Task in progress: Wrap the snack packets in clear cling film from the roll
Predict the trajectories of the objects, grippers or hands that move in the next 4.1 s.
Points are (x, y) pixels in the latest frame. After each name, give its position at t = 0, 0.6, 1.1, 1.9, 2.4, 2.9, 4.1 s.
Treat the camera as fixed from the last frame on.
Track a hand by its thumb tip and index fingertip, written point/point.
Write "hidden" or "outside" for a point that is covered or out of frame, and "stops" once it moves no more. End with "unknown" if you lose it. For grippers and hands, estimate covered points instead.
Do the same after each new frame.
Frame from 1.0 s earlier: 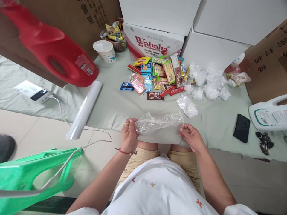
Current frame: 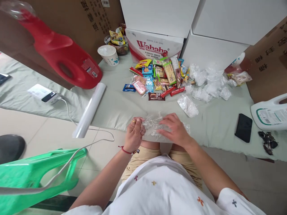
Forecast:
clear cling film sheet: (157, 127) (150, 123) (151, 121) (157, 124) (162, 122) (157, 123) (157, 123)
crumpled wad of cling film: (188, 106) (188, 106) (188, 106) (188, 106) (188, 106) (199, 95) hidden
left hand: (142, 118)/(143, 121) (127, 114)/(127, 114) (146, 122)/(150, 131) (142, 117)/(145, 118) (150, 122)/(151, 112) stops
right hand: (158, 128)/(159, 124) (175, 108)/(177, 110) (166, 120)/(166, 121) (174, 107)/(174, 107) (181, 122)/(181, 119) (197, 104)/(195, 100) (175, 96)/(177, 94)

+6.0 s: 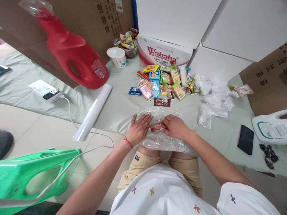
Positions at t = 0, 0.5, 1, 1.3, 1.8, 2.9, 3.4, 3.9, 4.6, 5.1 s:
clear cling film sheet: (161, 133) (161, 133) (160, 128) (164, 134) (163, 137) (153, 127) (174, 126) (167, 127) (167, 124) (163, 123)
red snack stick packet: (157, 125) (157, 125) (157, 125) (157, 125) (157, 125) (157, 123) (169, 123) (166, 124) (167, 122) (163, 122)
red snack stick packet: (157, 130) (155, 133) (157, 134) (157, 134) (157, 134) (155, 130) (160, 130) (164, 129) hidden hidden
left hand: (148, 126)/(154, 116) (140, 118)/(146, 113) (148, 113)/(150, 112) (146, 129)/(151, 131) (144, 148)/(152, 144) (137, 124)/(138, 121) (151, 125)/(151, 129) (156, 126)/(155, 126) (155, 130)/(158, 125) (155, 134)/(158, 123)
right hand: (165, 129)/(164, 124) (160, 130)/(160, 117) (173, 110)/(172, 110) (178, 121)/(175, 118) (178, 141)/(172, 136) (168, 123)/(162, 118) (156, 128)/(150, 123) (177, 122)/(177, 124) (157, 130)/(156, 122) (159, 135)/(158, 120)

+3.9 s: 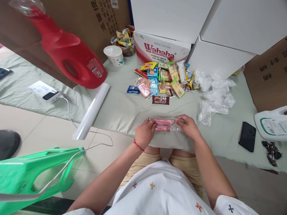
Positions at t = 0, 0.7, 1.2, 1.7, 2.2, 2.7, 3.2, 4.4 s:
clear cling film sheet: (165, 125) (166, 122) (161, 122) (160, 122) (154, 116) (161, 125) (175, 126) (238, 77)
red snack stick packet: (164, 122) (165, 121) (160, 120) (159, 119) (154, 114) (163, 123) (178, 124) (241, 73)
red snack stick packet: (162, 128) hidden hidden (160, 125) (159, 126) (159, 128) (173, 127) hidden
left hand: (154, 124)/(154, 125) (153, 128)/(157, 124) (153, 133)/(157, 122) (156, 133)/(160, 122) (160, 132)/(161, 118) (153, 125)/(153, 113) (178, 118)/(173, 118) (153, 114)/(150, 109)
right hand: (175, 120)/(175, 122) (155, 128)/(154, 121) (158, 133)/(156, 119) (169, 131)/(166, 119) (160, 121)/(156, 112) (167, 123)/(160, 129) (181, 131)/(176, 128) (200, 119)/(196, 113)

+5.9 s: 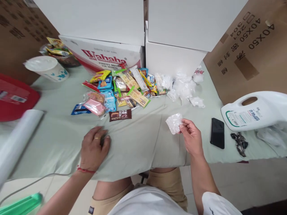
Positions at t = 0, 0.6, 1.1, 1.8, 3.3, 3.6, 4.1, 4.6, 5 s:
crumpled wad of cling film: (174, 124) (147, 139) (146, 136) (144, 141) hidden hidden hidden hidden hidden
cling film roll: (16, 143) (16, 143) (16, 143) (16, 143) (16, 143) (16, 143) outside (107, 148) (124, 165)
left hand: (107, 136)/(105, 132) (145, 143)/(150, 145) (140, 146)/(137, 131) (140, 139)/(139, 141) (64, 186)/(70, 177) (34, 180)/(47, 171) (6, 181)/outside (92, 190)/(106, 186) (108, 179)/(129, 191)
right hand: (179, 124)/(179, 120) (153, 146)/(157, 131) (157, 139)/(159, 136) (148, 142)/(149, 143) (168, 123)/(167, 122) (163, 150)/(163, 145) (164, 149)/(164, 144) (112, 158)/(113, 145) (113, 171)/(116, 146)

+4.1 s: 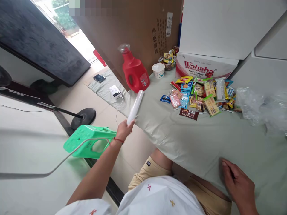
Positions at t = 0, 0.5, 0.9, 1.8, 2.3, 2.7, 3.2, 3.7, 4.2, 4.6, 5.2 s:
cling film roll: (135, 107) (184, 132) (197, 153) (194, 142) (196, 143) (193, 145) (191, 144) (190, 143) (190, 144) (190, 146) (188, 149)
left hand: (137, 119)/(132, 125) (174, 152)/(173, 156) (184, 153)/(191, 173) (187, 156)/(182, 155) (189, 158)/(184, 157) (187, 156)/(183, 157) (185, 156)/(180, 155) (183, 155)/(178, 153) (182, 158)/(177, 154) (182, 157)/(178, 156) unknown
right hand: (226, 167)/(223, 162) (195, 141)/(189, 133) (198, 151)/(194, 135) (200, 139)/(199, 149) (194, 144)/(192, 151) (202, 146)/(196, 151) (195, 143)/(194, 152) (195, 145)/(191, 145) (194, 145)/(194, 149) (197, 145)/(198, 149) (199, 140)/(195, 146)

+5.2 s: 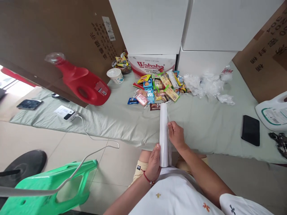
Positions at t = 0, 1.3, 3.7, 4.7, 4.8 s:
cling film roll: (164, 135) (155, 141) (115, 129) (122, 119) (122, 119)
clear cling film sheet: hidden (185, 132) (177, 130) (185, 130) (186, 131)
right hand: (169, 123)/(169, 130) (204, 115)/(204, 121) (180, 121)/(180, 111) (197, 121)/(197, 113) (211, 118)/(213, 113)

